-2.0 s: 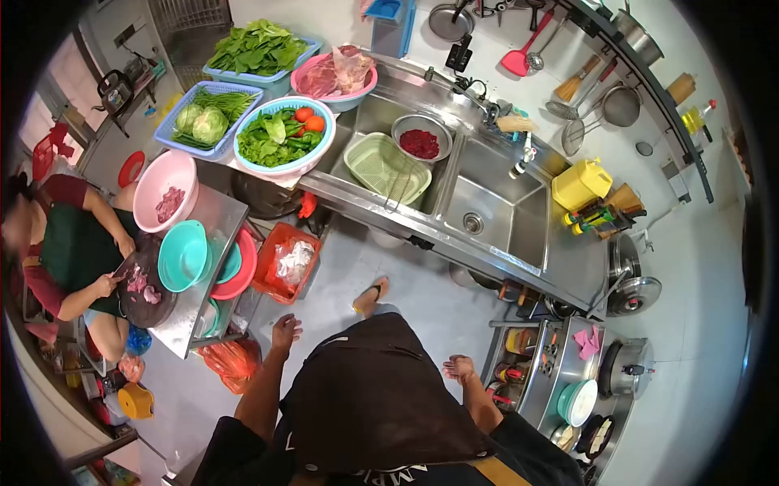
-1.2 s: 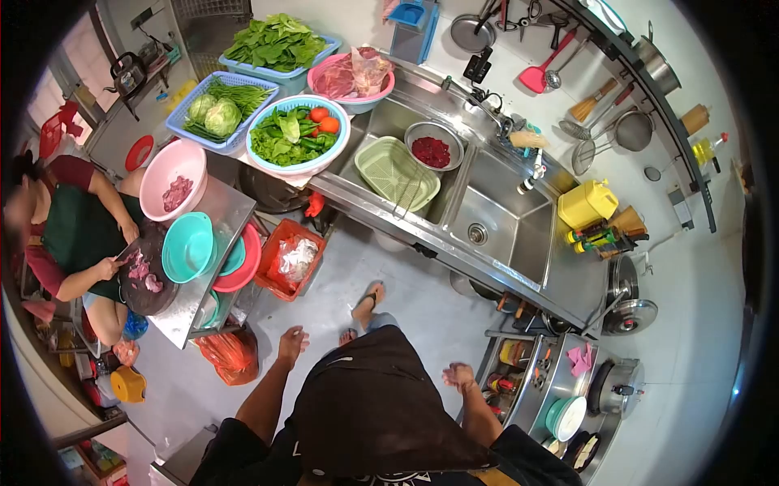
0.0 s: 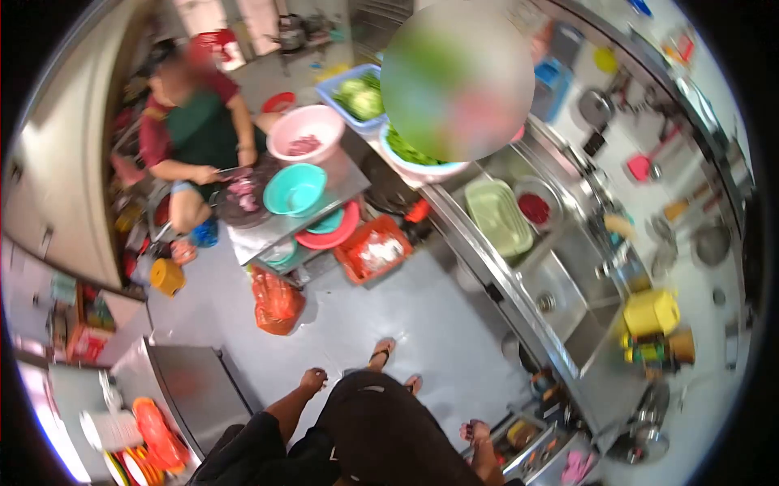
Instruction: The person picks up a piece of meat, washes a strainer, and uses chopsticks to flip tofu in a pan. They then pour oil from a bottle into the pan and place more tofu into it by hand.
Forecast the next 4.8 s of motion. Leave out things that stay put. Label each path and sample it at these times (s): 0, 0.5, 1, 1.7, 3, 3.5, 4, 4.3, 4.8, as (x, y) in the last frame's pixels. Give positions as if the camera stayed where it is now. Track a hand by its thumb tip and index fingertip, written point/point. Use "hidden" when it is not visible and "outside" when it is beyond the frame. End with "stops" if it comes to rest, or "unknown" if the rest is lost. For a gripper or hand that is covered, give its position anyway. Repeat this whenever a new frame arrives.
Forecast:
left hand: (326, 374)/(327, 374) (308, 433)/(308, 431) unknown
right hand: (471, 422)/(468, 421) (450, 371)/(449, 371) unknown

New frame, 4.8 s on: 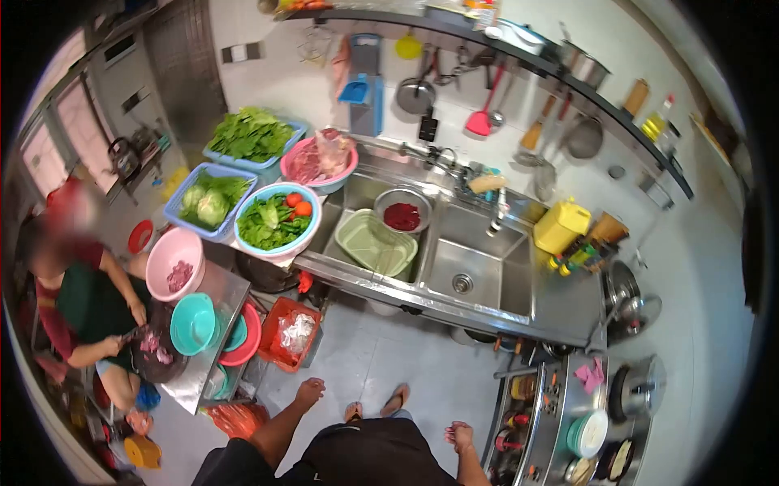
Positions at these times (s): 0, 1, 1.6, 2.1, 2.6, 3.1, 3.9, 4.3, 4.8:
large slab of raw pork: (307, 163) (307, 163) (307, 163) (307, 163) (302, 157) (298, 141) (289, 111) (278, 96) (257, 104)
left hand: (322, 387)/(324, 387) (301, 386)/(303, 386) (273, 362)/(273, 364) (287, 361)/(287, 364) (275, 349)/(276, 354) (285, 365)/(286, 368) (264, 309)/(263, 311) (266, 335)/(267, 339) (306, 404)/(308, 405)
right hand: (455, 425)/(452, 422) (357, 245)/(353, 242) (317, 157)/(315, 153) (310, 167)/(291, 154) (307, 162)/(299, 148) (298, 132)/(295, 124) (292, 92)/(291, 87) (280, 69)/(280, 67) (254, 78)/(254, 72)

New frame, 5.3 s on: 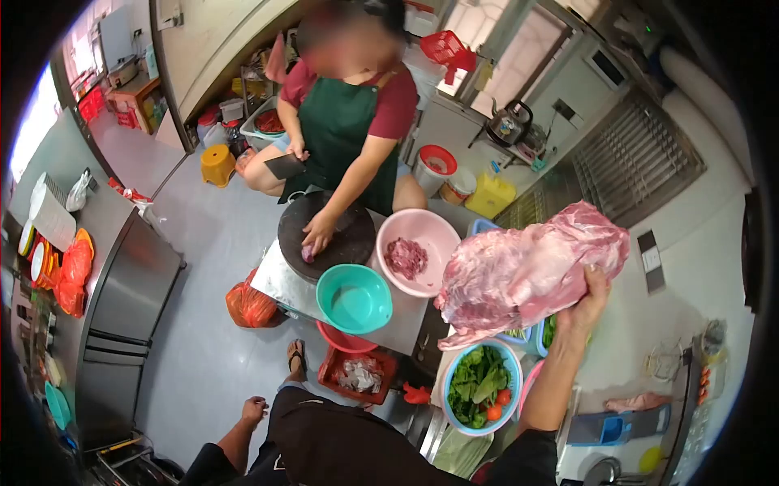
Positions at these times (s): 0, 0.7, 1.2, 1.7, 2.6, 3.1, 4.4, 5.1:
large slab of raw pork: (529, 273) (397, 212) (372, 208) (347, 216) (444, 227) (412, 257) (421, 268) (421, 268)
teal plastic basin: (354, 299) (353, 305) (341, 316) (318, 314) (320, 316) (321, 304) (354, 307) (354, 307)
left hand: (264, 401)/(266, 400) (329, 320)/(320, 315) (312, 326)/(308, 321) (289, 323)/(287, 323) (291, 323)/(289, 314) (292, 313)/(294, 313) (341, 377)/(337, 378) (425, 485)/(426, 482)
right hand: (589, 268)/(592, 256) (409, 179)/(422, 165) (373, 190)/(386, 176) (350, 201)/(362, 186) (448, 226)/(465, 214) (406, 285)/(420, 267) (449, 455)/(449, 449) outside

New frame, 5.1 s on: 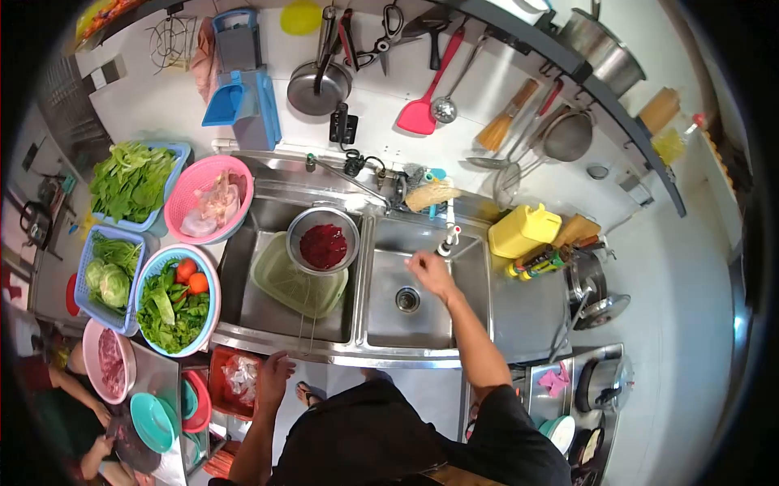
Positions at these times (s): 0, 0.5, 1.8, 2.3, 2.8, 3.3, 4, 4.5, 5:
left hand: (285, 361)/(286, 354) (397, 300)/(393, 297) (429, 256)/(431, 257) (427, 275)/(419, 271) (419, 285)/(418, 282) (411, 303)/(405, 304) (459, 309)/(460, 298) (479, 272)/(473, 267) (415, 313)/(421, 304)
right hand: (407, 263)/(419, 271) (426, 273)/(424, 278) (423, 256)/(419, 257) (410, 270)/(407, 273) (435, 260)/(435, 262) (453, 240)/(456, 242) (503, 281)/(493, 280) (551, 275)/(543, 274) (483, 358)/(482, 351)

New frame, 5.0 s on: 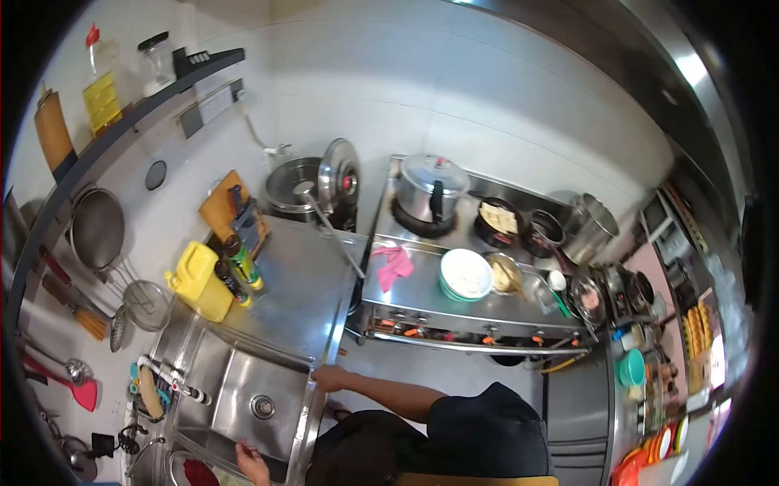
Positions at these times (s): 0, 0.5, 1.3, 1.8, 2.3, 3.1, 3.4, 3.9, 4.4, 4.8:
pair of wooden chopsticks: (512, 281) (512, 281) (512, 281) (516, 251) (536, 218) (523, 207) (520, 213) (518, 213) (515, 220) (533, 220)
left hand: (250, 447)/(243, 438) (248, 426)/(245, 421) (412, 379)/(401, 373) (429, 346)/(423, 344) (420, 400)/(419, 400) (451, 386)/(447, 388) stops
right hand: (312, 390)/(307, 385) (302, 404)/(294, 393) (517, 292)/(516, 295) (516, 250)/(517, 253) (535, 219)/(533, 220) (522, 203)/(519, 206) (521, 209)/(519, 210) (519, 209)/(517, 212) (518, 215)/(516, 217) (533, 215)/(532, 218)

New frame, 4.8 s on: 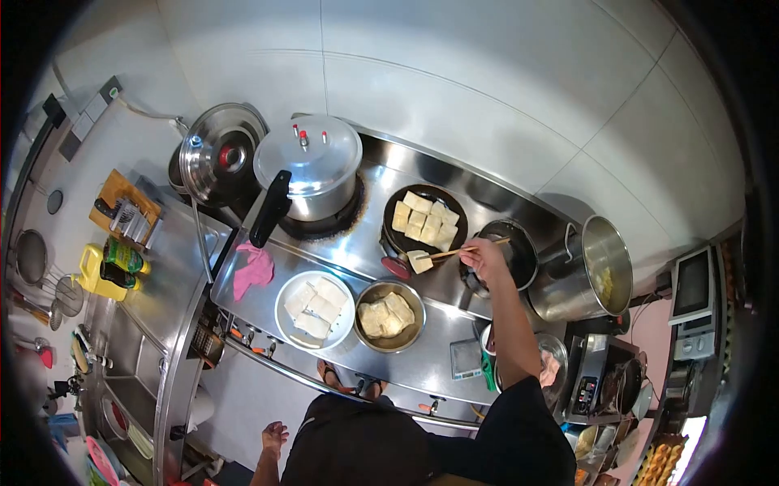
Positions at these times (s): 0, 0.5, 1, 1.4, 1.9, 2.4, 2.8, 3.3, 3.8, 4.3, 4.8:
pair of wooden chopsticks: (465, 249) (421, 293) (478, 270) (467, 234) (465, 237) (450, 251) (448, 244) (478, 253) (430, 305) (460, 253) (459, 232)
fried tofu piece: (420, 261) (385, 304) hidden hidden hidden hidden hidden hidden hidden hidden hidden
fried tofu piece: (444, 237) (444, 237) (444, 237) (444, 237) (436, 231) (436, 230) (434, 229) (443, 259) (396, 306) stops
right hand: (469, 240)/(466, 245) (423, 283)/(421, 287) (468, 260)/(465, 264) (469, 225)/(469, 229) (469, 233)/(467, 233) (451, 256)/(452, 245) (450, 246)/(450, 240) (478, 246)/(473, 248) (424, 307)/(422, 304) (456, 251)/(454, 249) (461, 224)/(457, 225)

